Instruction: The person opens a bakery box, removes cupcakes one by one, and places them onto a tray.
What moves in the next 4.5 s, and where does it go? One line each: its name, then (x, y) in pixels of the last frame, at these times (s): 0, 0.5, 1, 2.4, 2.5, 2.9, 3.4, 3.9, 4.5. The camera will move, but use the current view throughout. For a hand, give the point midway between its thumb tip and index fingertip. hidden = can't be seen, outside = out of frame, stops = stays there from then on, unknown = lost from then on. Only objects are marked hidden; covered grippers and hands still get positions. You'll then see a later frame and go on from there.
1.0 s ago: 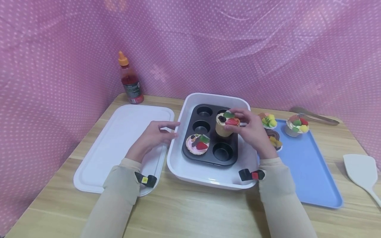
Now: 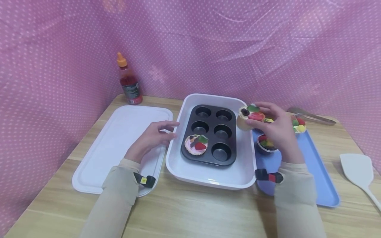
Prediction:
cream cupcake with strawberry slice and dark berry: (249, 117) (278, 121) (295, 127) (303, 147) (303, 147) (302, 149) stops
right hand: (249, 111) (277, 114) (293, 123) (300, 138) (300, 139) (299, 141) (309, 138) (307, 123) (277, 108)

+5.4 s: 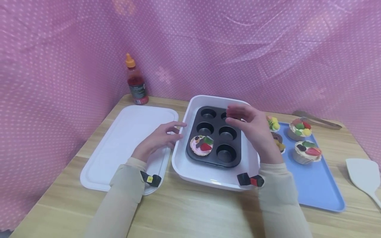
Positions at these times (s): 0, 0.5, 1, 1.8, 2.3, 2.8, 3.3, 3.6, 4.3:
right hand: (225, 113) (213, 117) (201, 127) (194, 141) stops

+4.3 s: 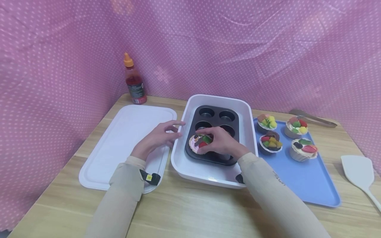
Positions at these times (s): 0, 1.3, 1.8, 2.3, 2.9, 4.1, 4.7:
pink frosted strawberry cupcake: (201, 143) (201, 143) (201, 143) (201, 143) (201, 144) (204, 141) (210, 137)
right hand: (193, 142) (193, 142) (193, 142) (193, 142) (193, 143) (197, 138) (204, 134)

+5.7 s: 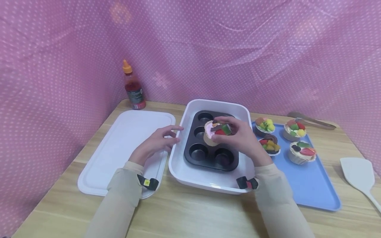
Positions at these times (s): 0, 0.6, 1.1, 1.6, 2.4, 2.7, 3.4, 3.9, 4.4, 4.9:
pink frosted strawberry cupcake: (216, 133) (239, 127) (261, 132) (281, 146) (281, 168) (280, 169) (280, 171) stops
right hand: (211, 128) (235, 121) (257, 124) (274, 138) (272, 161) (271, 162) (271, 166) stops

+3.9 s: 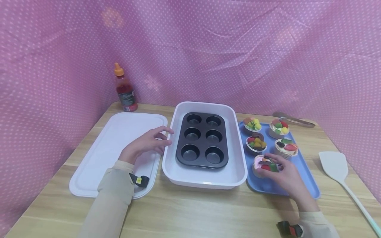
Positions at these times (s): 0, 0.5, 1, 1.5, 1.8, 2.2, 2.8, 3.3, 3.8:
left hand: (169, 138) (170, 138) (170, 137) (169, 132) (159, 124) (130, 113) (98, 110) (87, 113) (88, 120)
right hand: (258, 161) (258, 161) (257, 162) (263, 157) (268, 143) (231, 125) (161, 122) (142, 126) (140, 136)

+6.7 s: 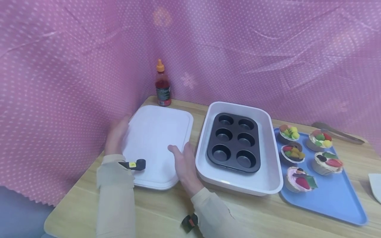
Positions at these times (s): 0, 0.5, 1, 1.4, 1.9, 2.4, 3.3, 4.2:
white rectangular box lid: (156, 145) (158, 140) (161, 135) (169, 133) (175, 132) (190, 132) (177, 133) (157, 146)
right hand: (178, 142) (180, 138) (186, 132) (197, 128) (203, 133) (222, 125) (207, 127) (178, 145)

